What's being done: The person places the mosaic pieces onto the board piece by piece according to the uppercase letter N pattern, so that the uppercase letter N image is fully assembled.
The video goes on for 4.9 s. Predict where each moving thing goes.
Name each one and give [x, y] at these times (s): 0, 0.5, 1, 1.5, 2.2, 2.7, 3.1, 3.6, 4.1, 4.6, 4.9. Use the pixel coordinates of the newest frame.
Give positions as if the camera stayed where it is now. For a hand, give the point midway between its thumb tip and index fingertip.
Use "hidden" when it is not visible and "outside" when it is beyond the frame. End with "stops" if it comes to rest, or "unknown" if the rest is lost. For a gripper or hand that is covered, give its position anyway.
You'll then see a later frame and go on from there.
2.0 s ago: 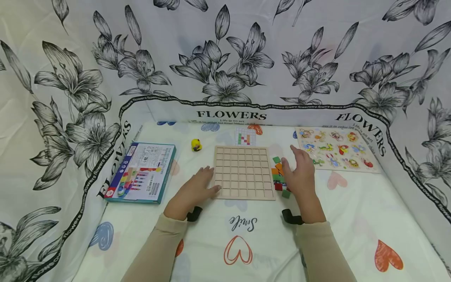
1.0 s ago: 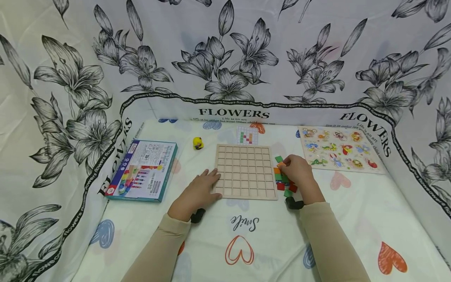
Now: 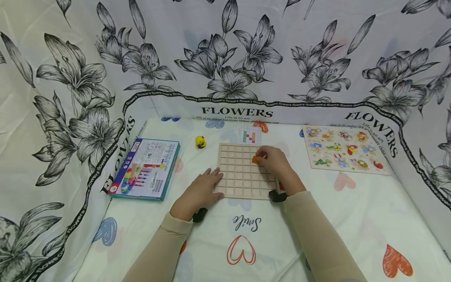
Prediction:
orange square tile: hidden hidden hidden hidden [288, 171] [287, 171] [287, 171] [288, 171] [287, 166] [256, 164] [254, 165]
right hand: [252, 158] [250, 159] [249, 161] [254, 157] [287, 172] [285, 173] [285, 172] [283, 172] [281, 166] [253, 163] [250, 165]

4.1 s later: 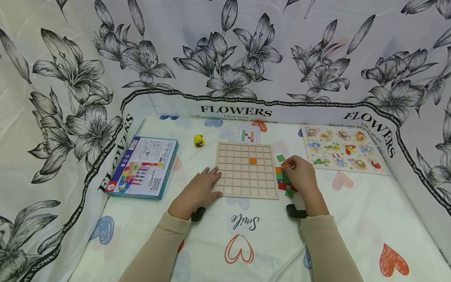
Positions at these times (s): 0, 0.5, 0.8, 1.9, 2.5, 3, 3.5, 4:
orange square tile: [285, 165] [255, 163] [253, 164] [252, 167] stops
right hand: [280, 165] [252, 162] [248, 164] [248, 168] [279, 162] [275, 171] [275, 171] [270, 166]

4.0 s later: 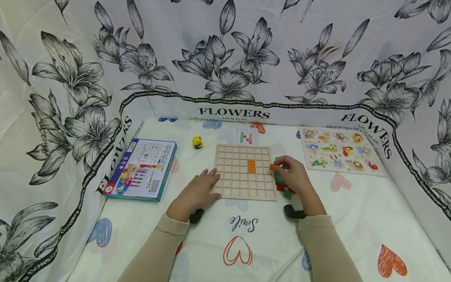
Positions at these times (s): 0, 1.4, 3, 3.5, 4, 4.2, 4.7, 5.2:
orange square tile: [273, 167] [252, 176] stops
red square tile: hidden hidden [293, 181] [293, 180] [293, 179] [286, 174] [252, 179] [252, 183]
right hand: [269, 167] [248, 175] [290, 180] [289, 180] [290, 180] [282, 175] [249, 179] [248, 182]

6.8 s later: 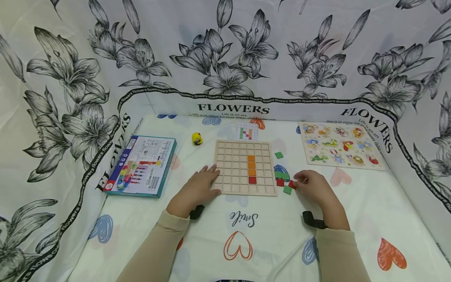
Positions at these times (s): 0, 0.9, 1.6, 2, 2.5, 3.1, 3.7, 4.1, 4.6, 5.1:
red square tile: [292, 184] [292, 183] [291, 178] [261, 167] [243, 167] [243, 171] stops
right hand: [289, 182] [287, 186] [287, 176] [259, 166] [239, 166] [238, 171] [241, 168] [267, 164] [279, 187] [279, 185]

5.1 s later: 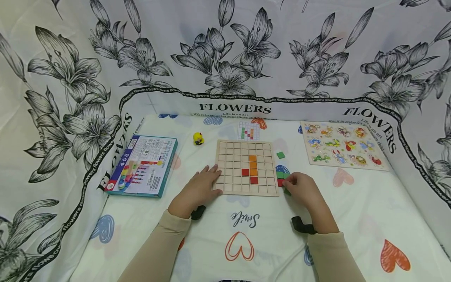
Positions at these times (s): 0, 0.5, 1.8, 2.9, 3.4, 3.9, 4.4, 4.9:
red square tile: [281, 183] [281, 181] [237, 159] [236, 164] stops
right hand: [281, 185] [277, 182] [231, 158] [232, 165] [244, 159] [280, 171] [281, 177] [286, 176]

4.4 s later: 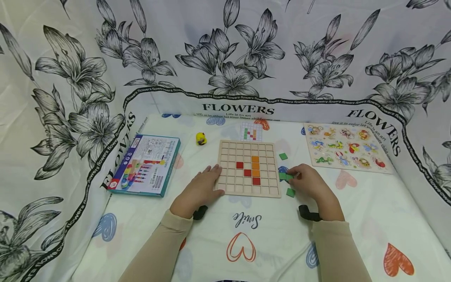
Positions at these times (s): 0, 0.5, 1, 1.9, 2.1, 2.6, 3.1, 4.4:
green square tile: [289, 177] [294, 176] [289, 166] [231, 154] [231, 155] stops
right hand: [283, 178] [289, 177] [283, 166] [226, 152] [226, 154] [226, 157] [238, 149] [278, 157]

